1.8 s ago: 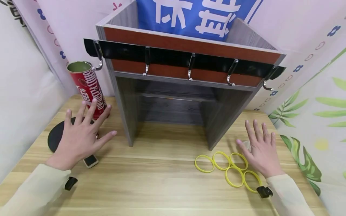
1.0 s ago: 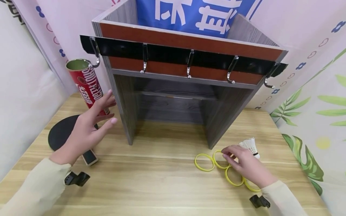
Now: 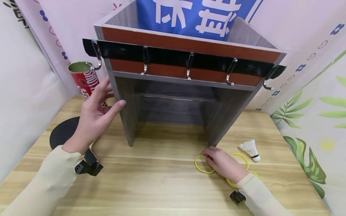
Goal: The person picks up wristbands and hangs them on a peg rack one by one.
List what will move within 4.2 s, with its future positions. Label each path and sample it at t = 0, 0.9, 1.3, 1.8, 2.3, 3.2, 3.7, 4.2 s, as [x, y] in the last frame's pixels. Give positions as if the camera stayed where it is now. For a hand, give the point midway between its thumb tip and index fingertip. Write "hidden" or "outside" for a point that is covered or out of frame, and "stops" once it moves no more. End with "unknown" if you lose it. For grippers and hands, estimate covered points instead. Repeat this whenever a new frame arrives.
yellow wristband: [204, 164] [197, 169] [185, 168] [156, 156] [123, 127] [97, 83] [98, 82] [101, 83]
right hand: [198, 156] [193, 159] [184, 158] [159, 146] [133, 119] [109, 87] [112, 99] [153, 140]

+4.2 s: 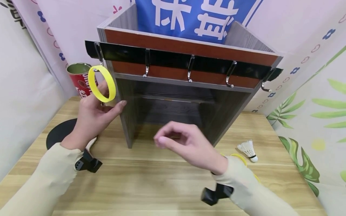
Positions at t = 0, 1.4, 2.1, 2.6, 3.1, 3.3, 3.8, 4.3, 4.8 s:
yellow wristband: [252, 183] [252, 183] [253, 184] [256, 185] [226, 167] [204, 159] [171, 129] [150, 99] [145, 86]
right hand: [154, 141] [257, 178] [252, 178] [258, 178] [228, 158] [208, 149] [179, 121] [164, 98] [158, 87]

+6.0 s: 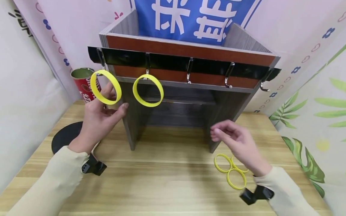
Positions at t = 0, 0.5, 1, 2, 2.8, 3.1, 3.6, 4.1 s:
yellow wristband: [240, 164] [240, 164] [240, 164] [242, 151] [194, 116] [186, 106] [185, 92] [185, 94]
right hand: [209, 132] [243, 160] [243, 166] [246, 151] [204, 116] [199, 107] [196, 99] [192, 107]

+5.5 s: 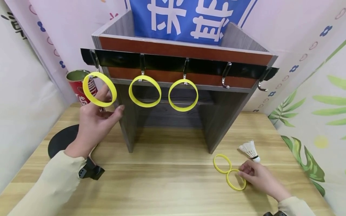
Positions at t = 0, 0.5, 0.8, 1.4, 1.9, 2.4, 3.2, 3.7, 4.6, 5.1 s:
yellow wristband: [236, 179] [237, 181] [237, 183] [239, 184] [232, 168] [227, 135] [226, 96] [220, 97] stops
right hand: [233, 172] [234, 174] [236, 177] [240, 176] [234, 160] [237, 130] [241, 102] [230, 105] [224, 116] [222, 150]

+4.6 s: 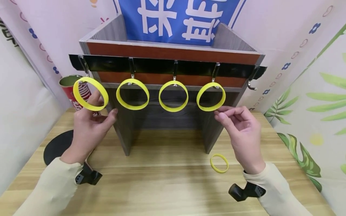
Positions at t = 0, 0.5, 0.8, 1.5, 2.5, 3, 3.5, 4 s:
yellow wristband: [219, 163] [219, 163] [219, 163] [220, 163] [221, 159] [237, 136] [255, 104] [247, 98]
right hand: [217, 116] [218, 150] [221, 158] [221, 159] [222, 152] [242, 131] [264, 99] [256, 92]

